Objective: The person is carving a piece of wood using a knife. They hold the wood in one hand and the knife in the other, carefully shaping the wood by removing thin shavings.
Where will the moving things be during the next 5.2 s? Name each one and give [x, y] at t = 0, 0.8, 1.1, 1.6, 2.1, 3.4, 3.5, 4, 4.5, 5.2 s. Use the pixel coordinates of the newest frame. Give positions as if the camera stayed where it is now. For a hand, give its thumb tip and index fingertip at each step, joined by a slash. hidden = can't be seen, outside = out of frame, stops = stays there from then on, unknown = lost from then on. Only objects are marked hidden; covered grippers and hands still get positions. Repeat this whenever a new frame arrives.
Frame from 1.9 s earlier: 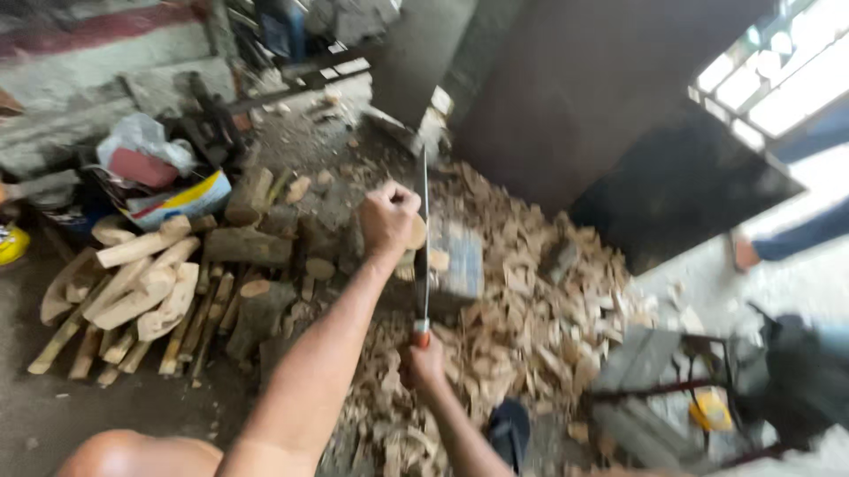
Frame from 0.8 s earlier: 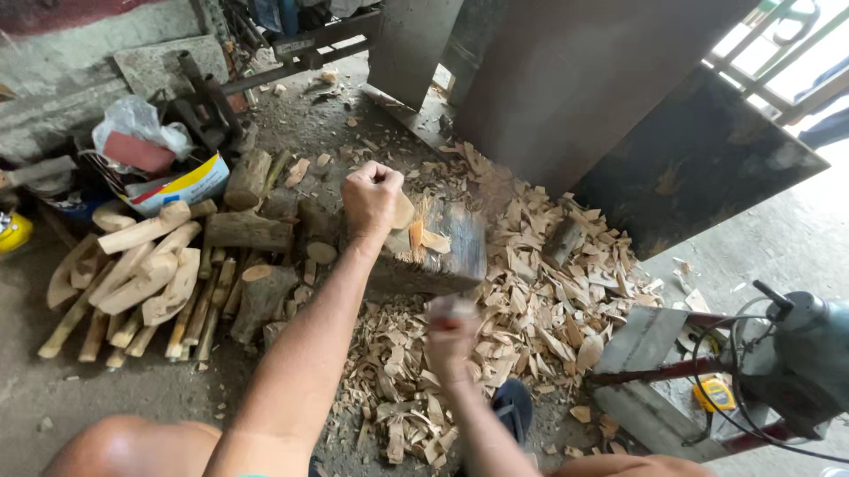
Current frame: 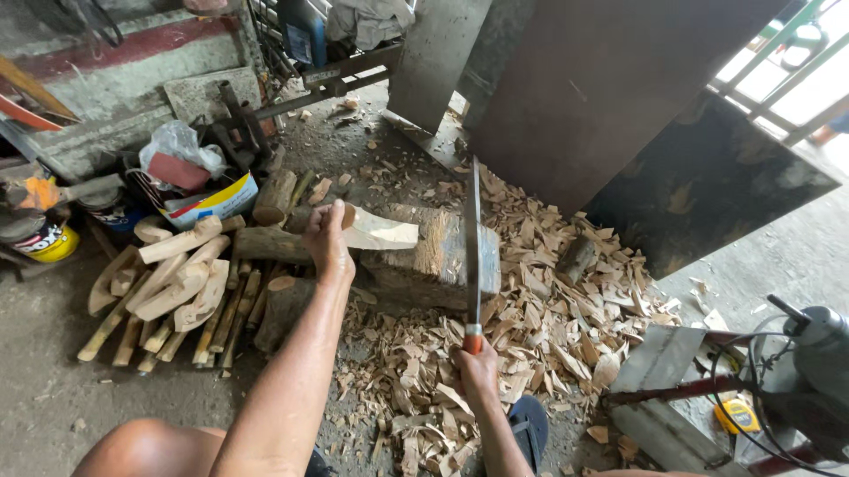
large knife with orange handle: [474, 258] [456, 178] [413, 223] [670, 212] [455, 166] [482, 151] [596, 170] [439, 202] [426, 231] [429, 247]
partly carved piece of wood: [374, 231] [397, 222] [392, 225] [398, 234] [397, 222] [408, 219] [410, 232] [409, 215] [412, 212] [407, 235]
left hand: [336, 202]/[337, 212] [379, 187]/[375, 199] [384, 193]/[378, 205] [386, 198]/[382, 209] [388, 196]/[384, 208] [397, 191]/[393, 198] [399, 198]/[395, 209] [396, 186]/[394, 193] [403, 192]/[400, 200] [395, 198]/[392, 208]
right hand: [453, 350]/[462, 346] [444, 311]/[449, 305] [420, 305]/[423, 300] [460, 282]/[460, 286] [444, 292]/[450, 289] [452, 291]/[458, 292] [469, 280]/[472, 286] [439, 304]/[445, 292] [419, 333]/[426, 324] [428, 329]/[435, 325]

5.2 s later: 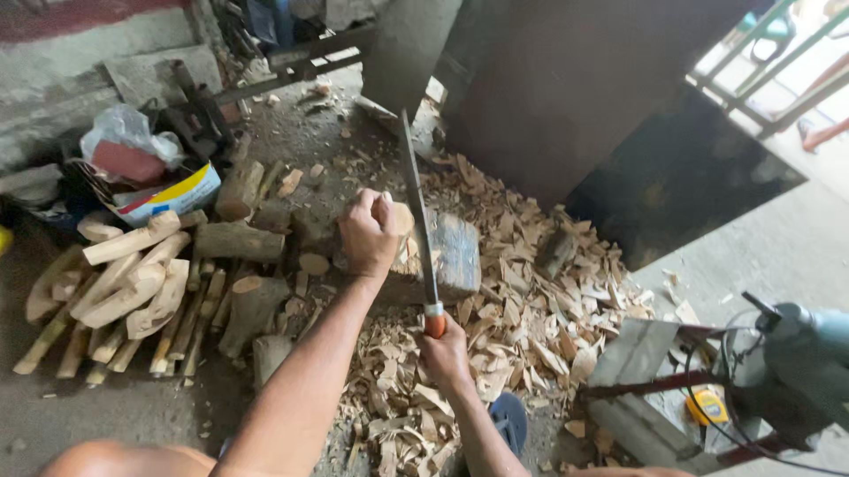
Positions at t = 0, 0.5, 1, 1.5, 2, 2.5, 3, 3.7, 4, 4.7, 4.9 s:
partly carved piece of wood: [399, 225] [378, 215] [392, 279] [466, 349] [477, 369] [480, 370] [478, 374] [473, 368] [474, 365] [480, 357] [477, 356]
left hand: [386, 184]/[382, 194] [352, 183]/[352, 195] [334, 255]/[341, 260] [426, 371]/[441, 336] [476, 448]/[471, 374] [488, 456]/[474, 375] [484, 454]/[470, 374] [486, 453]/[469, 369] [484, 447]/[469, 373] [466, 426]/[445, 359] [471, 429]/[440, 352]
right hand: [419, 322]/[426, 318] [413, 331]/[420, 325] [415, 330]/[437, 278] [471, 385]/[465, 331] [513, 370]/[482, 335] [509, 363]/[485, 339] [515, 360]/[482, 336] [498, 355]/[476, 335] [502, 358]/[479, 333] [515, 353]/[495, 322] [511, 348]/[489, 326]

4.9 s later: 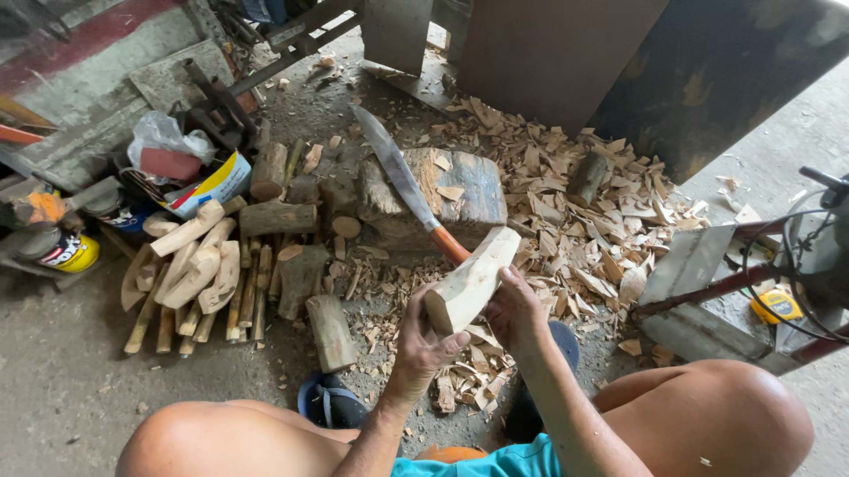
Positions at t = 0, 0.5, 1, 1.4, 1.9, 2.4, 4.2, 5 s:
large knife with orange handle: [409, 187] [409, 187] [409, 204] [445, 193] [415, 192] [699, 126] [402, 169] [411, 183]
partly carved piece of wood: [471, 281] [441, 283] [368, 263] [373, 187] [382, 184] [387, 182] [391, 167] [375, 178]
left hand: [464, 340]/[436, 283] [430, 319]/[396, 286] [359, 287]/[327, 249] [372, 197]/[338, 152] [377, 168]/[360, 154] [369, 159]/[365, 152] [363, 154]/[371, 146] [355, 158]/[367, 150]
right hand: [506, 270]/[487, 256] [478, 280]/[467, 258] [446, 279]/[451, 258] [460, 290]/[463, 277] [430, 294]/[437, 286] [489, 231]/[491, 234] [438, 272]/[437, 258] [423, 271]/[420, 268]

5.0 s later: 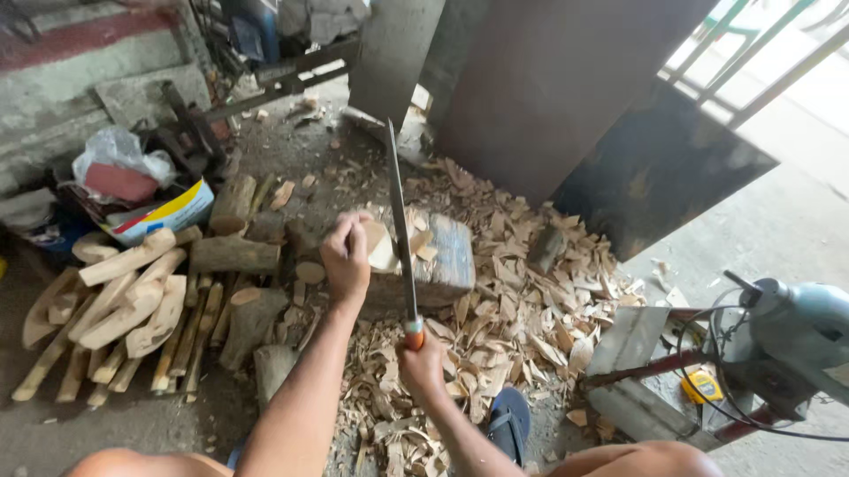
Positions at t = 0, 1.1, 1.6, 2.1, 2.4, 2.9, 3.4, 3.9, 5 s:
large knife with orange handle: [403, 245] [554, 228] [557, 172] [399, 226] [433, 175] [412, 242] [482, 188] [475, 170] [423, 234]
partly carved piece of wood: [375, 242] [383, 245] [384, 239] [377, 231] [386, 237] [385, 246] [391, 234] [394, 227] [404, 220]
left hand: [359, 222]/[371, 214] [358, 224]/[368, 217] [363, 223]/[371, 216] [374, 219]/[365, 207] [373, 217]/[368, 204] [374, 237]/[376, 232] [376, 220]/[375, 210] [380, 212]/[380, 204] [403, 219]/[400, 212]
right hand: [407, 333]/[404, 329] [453, 314]/[450, 318] [460, 294]/[466, 306] [392, 329]/[398, 320] [431, 302]/[436, 299] [404, 364]/[409, 360] [431, 301]/[435, 303] [443, 288]/[449, 290] [414, 344]/[418, 337]

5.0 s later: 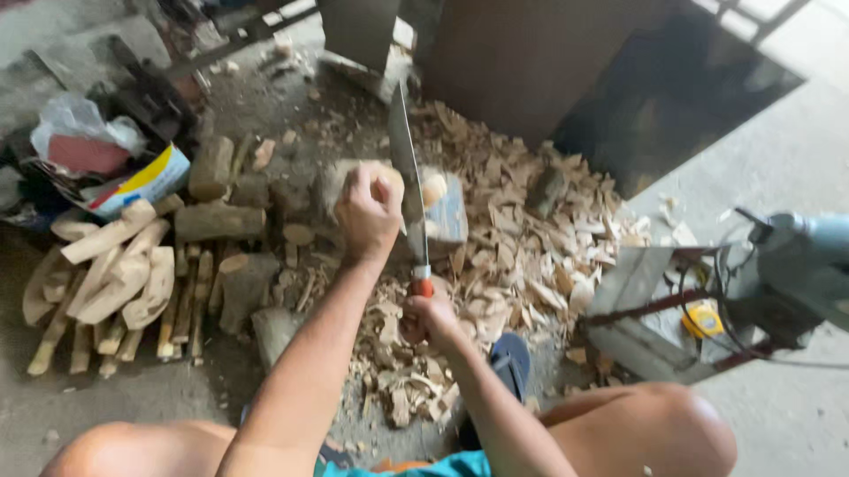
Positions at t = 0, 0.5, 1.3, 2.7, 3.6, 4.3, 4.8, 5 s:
large knife with orange handle: [413, 201] [436, 226] [413, 215] [385, 211] [513, 151] [384, 180] [408, 177] [695, 167]
partly carved piece of wood: [387, 191] [384, 209] [383, 220] [359, 219] [376, 220] [380, 201] [380, 213] [385, 227]
left hand: [386, 191]/[382, 183] [365, 176]/[362, 168] [351, 182]/[365, 190] [331, 170]/[334, 177] [340, 176]/[343, 182] [346, 163]/[347, 170] [354, 168]/[351, 175] [355, 180]/[355, 187]
right hand: [409, 317]/[413, 310] [421, 316]/[425, 307] [427, 307]/[439, 301] [407, 315]/[412, 301] [446, 291]/[444, 300] [412, 280]/[411, 281] [414, 300]/[423, 293] [497, 265]/[488, 277]

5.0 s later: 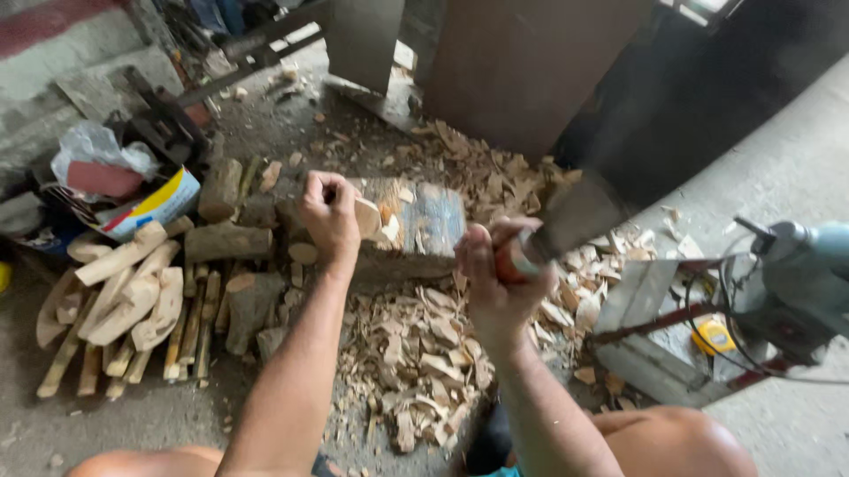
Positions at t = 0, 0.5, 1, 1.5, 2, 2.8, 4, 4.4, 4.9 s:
large knife with orange handle: [657, 152] [385, 209] [382, 202] [498, 106] [388, 208] [388, 190] [379, 206] [425, 141] [385, 220]
partly carved piece of wood: [373, 223] [361, 221] [371, 221] [375, 212] [365, 220] [369, 200] [370, 197] [351, 211] [357, 222]
left hand: [343, 178]/[343, 185] [340, 191]/[338, 198] [350, 184]/[347, 188] [349, 176]/[346, 182] [343, 174]/[339, 179] [349, 164]/[342, 168] [351, 152]/[343, 157] [323, 166]/[315, 171] [331, 167]/[323, 170]
right hand: [477, 253]/[470, 265] [395, 318]/[402, 310] [399, 295]/[398, 286] [443, 246]/[452, 255] [395, 305]/[403, 295] [392, 301]/[399, 293] [384, 299]/[387, 286] [412, 265]/[419, 268] [397, 312]/[403, 303]

